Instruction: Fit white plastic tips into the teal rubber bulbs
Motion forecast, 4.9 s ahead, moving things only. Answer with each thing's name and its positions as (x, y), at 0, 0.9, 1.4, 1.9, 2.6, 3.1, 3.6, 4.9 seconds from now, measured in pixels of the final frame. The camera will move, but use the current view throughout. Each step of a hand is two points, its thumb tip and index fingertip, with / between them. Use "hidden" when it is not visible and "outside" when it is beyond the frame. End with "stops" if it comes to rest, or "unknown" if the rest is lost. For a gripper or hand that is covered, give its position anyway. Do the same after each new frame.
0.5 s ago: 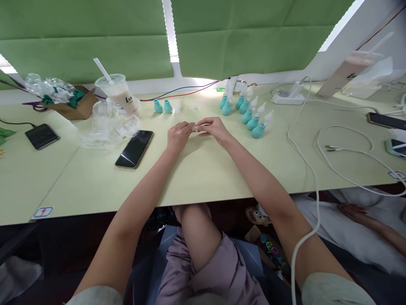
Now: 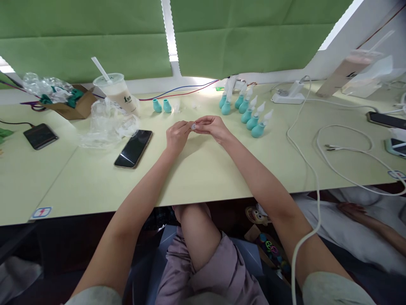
white plastic collar: (193, 126) (193, 125) (192, 127) (194, 126) (174, 122) (174, 125) (175, 127) (190, 130)
translucent white nozzle tip: (178, 106) (178, 106) (178, 106) (178, 106) (178, 106) (178, 106) (176, 107) (197, 127)
left hand: (192, 125)/(194, 125) (191, 123)/(193, 122) (191, 125)/(193, 125) (193, 125)/(194, 125) (175, 121)/(178, 122) (177, 129)/(178, 128) (174, 130)/(177, 129) (191, 132)/(191, 129)
right hand: (194, 127)/(197, 123) (195, 125)/(197, 120) (194, 128)/(200, 126) (197, 126)/(200, 122) (195, 124)/(197, 124) (191, 128)/(189, 129) (175, 108)/(175, 102) (196, 129)/(195, 126)

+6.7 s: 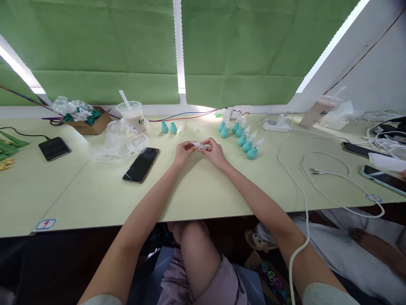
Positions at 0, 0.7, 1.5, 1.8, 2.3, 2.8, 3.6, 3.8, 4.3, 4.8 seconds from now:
white plastic collar: (196, 146) (181, 142) (179, 142) (184, 145) (196, 155) (197, 155) (200, 148) (203, 146) stops
translucent white nozzle tip: (201, 147) (178, 138) (176, 136) (182, 141) (197, 151) (198, 151) (202, 144) stops
left hand: (200, 146)/(198, 144) (183, 137)/(185, 138) (178, 134)/(182, 137) (183, 137)/(187, 140) (200, 146)/(200, 155) (201, 147)/(203, 154) (203, 146)/(205, 145) (204, 146)/(205, 143) stops
right hand: (198, 149)/(203, 145) (191, 148)/(190, 139) (185, 133)/(184, 133) (190, 133)/(189, 134) (200, 147)/(198, 149) (201, 150)/(198, 151) (202, 147)/(202, 144) stops

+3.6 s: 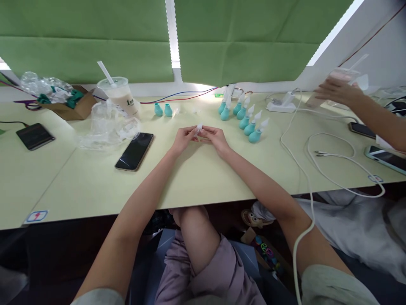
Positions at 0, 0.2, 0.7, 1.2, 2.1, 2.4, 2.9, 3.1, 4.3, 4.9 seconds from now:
teal rubber bulb: (168, 111) (168, 111) (168, 111) (168, 111) (167, 110) (166, 109) (180, 112) (187, 119) (194, 133) (197, 137)
white plastic collar: (198, 132) (200, 129) (200, 130) (201, 130) (205, 125) (202, 128) (205, 124) (207, 123) (204, 128) (206, 134)
translucent white nozzle tip: (200, 127) (202, 126) (203, 126) (203, 127) (209, 123) (206, 126) (208, 125) (210, 123) (209, 127) (211, 133)
left hand: (201, 129)/(203, 128) (202, 129)/(203, 126) (201, 128)/(204, 126) (200, 130)/(202, 124) (167, 113)/(165, 103) (168, 111)/(168, 107) (182, 111)/(176, 106) (184, 116)/(185, 117) (198, 135)/(196, 131) (200, 138)/(198, 135)
right hand: (199, 130)/(200, 127) (200, 129)/(201, 127) (200, 129)/(200, 126) (198, 130)/(199, 127) (206, 122)/(206, 121) (205, 125)/(203, 121) (210, 122)/(211, 115) (210, 122)/(211, 115) (206, 128)/(206, 124) (207, 136)/(204, 132)

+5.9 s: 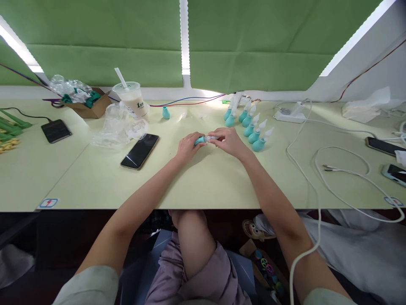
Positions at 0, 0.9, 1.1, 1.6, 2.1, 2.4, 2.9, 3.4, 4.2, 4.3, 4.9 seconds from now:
teal rubber bulb: (200, 141) (203, 141) (204, 143) (205, 140) (204, 136) (222, 130) (216, 135) (205, 144) (204, 144) (208, 140) (225, 131)
white plastic collar: (208, 139) (206, 140) (208, 138) (211, 134) (203, 127) (222, 122) (216, 127) (203, 135) (203, 135) (209, 130) (227, 120)
translucent white nozzle tip: (213, 138) hidden hidden (216, 132) (202, 121) (223, 116) (216, 121) (202, 130) (202, 128) (210, 125) (229, 114)
left hand: (207, 142)/(204, 138) (208, 142)/(207, 140) (208, 143)/(207, 143) (206, 137)/(208, 137) (202, 134)/(201, 133) (184, 126)/(182, 126) (186, 127)/(187, 128) (204, 134)/(205, 134) (198, 128)/(201, 126) (191, 124)/(196, 122) (178, 120)/(187, 127)
right hand: (209, 140)/(207, 141) (210, 142)/(207, 142) (209, 142)/(207, 145) (212, 136)/(212, 130) (199, 141)/(198, 131) (216, 130)/(220, 126) (215, 132)/(220, 129) (197, 149)/(197, 147) (201, 145)/(198, 142) (206, 140)/(202, 138) (217, 132)/(220, 128)

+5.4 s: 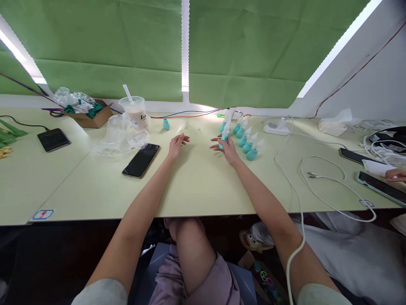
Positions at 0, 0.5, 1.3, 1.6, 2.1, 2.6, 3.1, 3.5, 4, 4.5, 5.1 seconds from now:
teal rubber bulb: (223, 141) (223, 141) (220, 143) (225, 140) (229, 139) (213, 150) (213, 151) (210, 152) stops
white plastic collar: (226, 132) (223, 133) (221, 134) (227, 131) (231, 131) (204, 149) (204, 150) (202, 149) (205, 148) stops
translucent white nozzle tip: (227, 127) (223, 128) (221, 129) (228, 126) (233, 126) (199, 149) (201, 149) (199, 148) (201, 145) (200, 147) (201, 150)
left hand: (183, 132)/(189, 139) (185, 133)/(191, 140) (188, 135)/(193, 142) (188, 135)/(193, 142) (190, 137)/(194, 143) (203, 150)/(204, 146) (202, 150)/(203, 150) (200, 150)/(202, 146) (199, 145)/(203, 145) (196, 146)/(202, 146) (198, 148)/(204, 150)
right hand: (217, 139)/(219, 137) (214, 141)/(217, 138) (213, 139)/(214, 139) (215, 137)/(219, 140) (218, 136)/(223, 138) (206, 155)/(208, 149) (209, 154)/(207, 154) (209, 151)/(203, 148) (213, 156)/(205, 153) (209, 158)/(203, 155) (207, 157)/(208, 159)

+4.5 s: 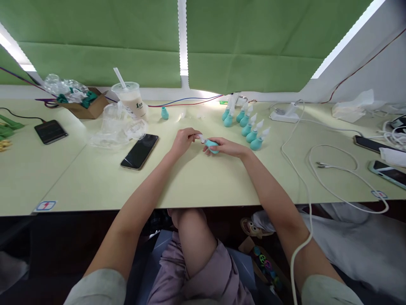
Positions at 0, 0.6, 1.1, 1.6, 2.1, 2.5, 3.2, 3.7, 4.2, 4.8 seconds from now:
teal rubber bulb: (212, 147) (212, 144) (219, 135) (230, 129) stops
white plastic collar: (204, 141) (204, 142) (220, 130) (233, 120) stops
translucent white nozzle tip: (200, 137) (201, 140) (219, 127) (235, 117) (232, 113) (236, 113) stops
white plastic collar: hidden hidden hidden hidden hidden hidden hidden hidden (195, 113) (205, 127)
left hand: (195, 135)/(202, 136) (198, 138)/(204, 140) (198, 131)/(197, 123) (192, 132)/(193, 136) (190, 134)/(192, 137) (189, 134)/(192, 138) (188, 135)/(191, 137) (185, 132)/(189, 136) (181, 131)/(185, 129) (181, 132)/(184, 128)
right hand: (209, 149)/(202, 146) (207, 148)/(209, 149) (212, 134)/(213, 135) (226, 125)/(229, 124) (226, 131)/(230, 124) (228, 131)/(233, 124) (225, 133)/(233, 123) (206, 131)/(204, 124) (197, 113)/(194, 115) (205, 125)/(203, 126)

